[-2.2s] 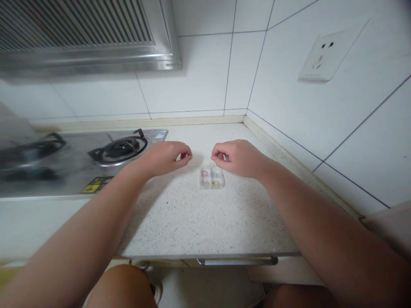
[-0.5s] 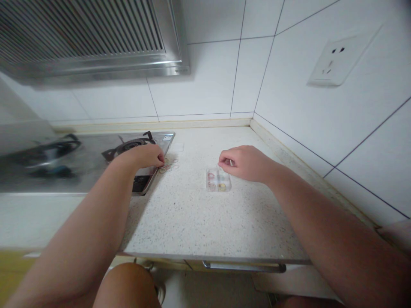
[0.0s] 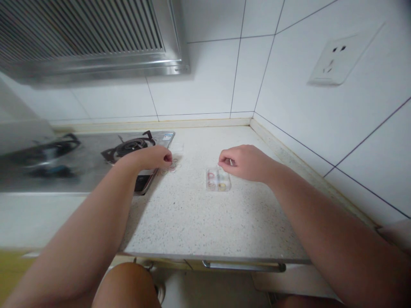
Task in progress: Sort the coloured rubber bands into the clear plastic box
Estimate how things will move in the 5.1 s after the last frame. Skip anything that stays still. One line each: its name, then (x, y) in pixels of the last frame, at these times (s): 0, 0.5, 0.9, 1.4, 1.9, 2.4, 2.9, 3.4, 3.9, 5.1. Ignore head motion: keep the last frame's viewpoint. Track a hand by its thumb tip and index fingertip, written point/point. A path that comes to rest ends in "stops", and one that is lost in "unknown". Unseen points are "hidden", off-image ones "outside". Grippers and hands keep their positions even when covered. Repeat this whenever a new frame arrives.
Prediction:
white rubber band: hidden (176, 160) (192, 162) (212, 163) (212, 161) stops
left hand: (168, 166)/(168, 167) (174, 160)/(173, 160) (190, 160)/(189, 162) (211, 164)/(208, 165) (212, 160)/(209, 162) stops

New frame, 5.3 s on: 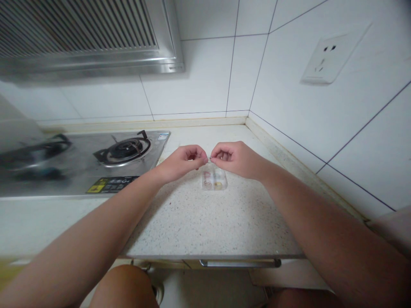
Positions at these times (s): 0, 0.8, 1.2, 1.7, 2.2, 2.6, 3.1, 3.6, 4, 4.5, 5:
white rubber band: (209, 159) (210, 157) (213, 156) (214, 156) (217, 150) (219, 147) (221, 147) (218, 150) (221, 149) (225, 148) (233, 141)
left hand: (209, 160)/(206, 163) (210, 164)/(207, 163) (207, 167)/(206, 168) (201, 167)/(202, 168) (200, 169)/(200, 170) (200, 169)/(200, 171) (199, 168)/(199, 170) (200, 167)/(199, 169) (200, 165)/(200, 167) (203, 156)/(203, 162) (201, 151)/(203, 158)
right hand: (212, 161)/(213, 162) (212, 157)/(213, 158) (213, 157)/(213, 159) (214, 157)/(211, 159) (216, 147)/(216, 151) (215, 150)/(220, 153) (216, 151)/(222, 153) (216, 153)/(222, 152) (217, 151)/(219, 152) (219, 151)/(219, 151) (226, 140)/(224, 142)

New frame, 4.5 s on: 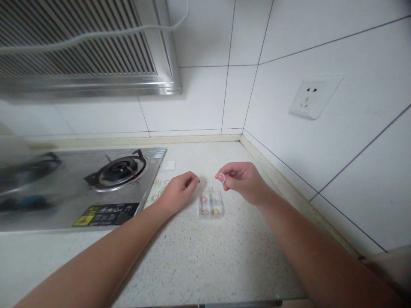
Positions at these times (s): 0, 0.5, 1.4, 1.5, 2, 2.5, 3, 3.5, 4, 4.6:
white rubber band: (221, 178) (228, 175) (225, 173) (221, 174) (228, 167) (236, 162) (230, 164) (228, 165) (232, 164) (232, 165)
right hand: (215, 181)/(215, 181) (221, 174)/(220, 175) (222, 171)/(221, 174) (220, 173)/(221, 175) (222, 172)/(227, 173) (231, 159)/(228, 163) (229, 161)/(228, 165) (228, 162)/(227, 167) stops

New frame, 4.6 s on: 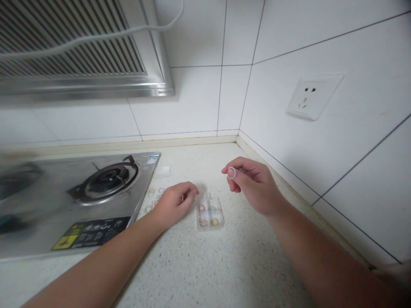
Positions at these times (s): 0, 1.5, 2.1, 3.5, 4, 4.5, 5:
white rubber band: (231, 173) (226, 178) (221, 183) (210, 198) (212, 207) hidden hidden
right hand: (225, 170)/(223, 175) (222, 177)/(220, 179) (219, 183)/(216, 180) (214, 198)/(214, 201) (214, 205)/(220, 208) (218, 203)/(221, 207) (218, 199)/(212, 198)

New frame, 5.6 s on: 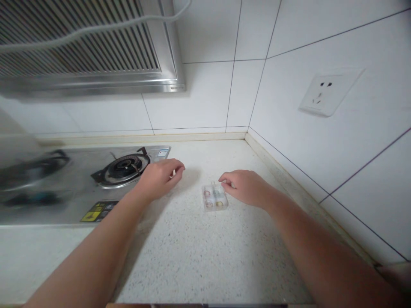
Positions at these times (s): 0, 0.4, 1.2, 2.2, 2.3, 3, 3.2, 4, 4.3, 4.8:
pink rubber band: hidden hidden (171, 181) (174, 169) (177, 168) (203, 179) (210, 180) (217, 172) (225, 170) (220, 169)
left hand: (181, 170)/(182, 172) (167, 176)/(170, 176) (168, 180)/(169, 182) (172, 168)/(172, 169) (177, 167)/(177, 169) (205, 174)/(202, 182) (207, 175)/(206, 183) stops
right hand: (224, 184)/(221, 183) (225, 186)/(223, 187) (226, 185)/(225, 187) (226, 181)/(223, 183) (225, 181)/(223, 183) (219, 180)/(217, 182) (214, 182)/(214, 185) (218, 170)/(219, 175) (221, 168)/(220, 174) (221, 168)/(221, 174)

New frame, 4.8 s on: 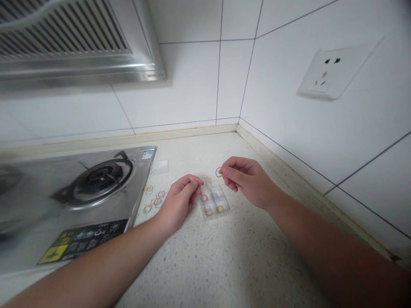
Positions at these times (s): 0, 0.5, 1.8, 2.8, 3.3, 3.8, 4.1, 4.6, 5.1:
pink rubber band: (219, 172) (214, 181) (205, 197) hidden hidden hidden hidden hidden hidden
yellow rubber band: (149, 189) (149, 189) (149, 189) (149, 189) (150, 189) (151, 190) (151, 190) (157, 184) (193, 188)
left hand: (200, 181)/(202, 185) (200, 181)/(202, 186) (193, 177)/(194, 179) (198, 190)/(201, 192) (146, 186)/(147, 187) (147, 189)/(149, 190) (148, 190)/(149, 191) (155, 185)/(154, 186) (192, 188)/(189, 192)
right hand: (220, 170)/(220, 176) (217, 182)/(216, 182) (208, 196)/(208, 197) (220, 173)/(217, 174) (219, 174)/(216, 176) (217, 176)/(215, 178) (217, 178)/(215, 180) (217, 178)/(215, 181) (211, 183)/(208, 184)

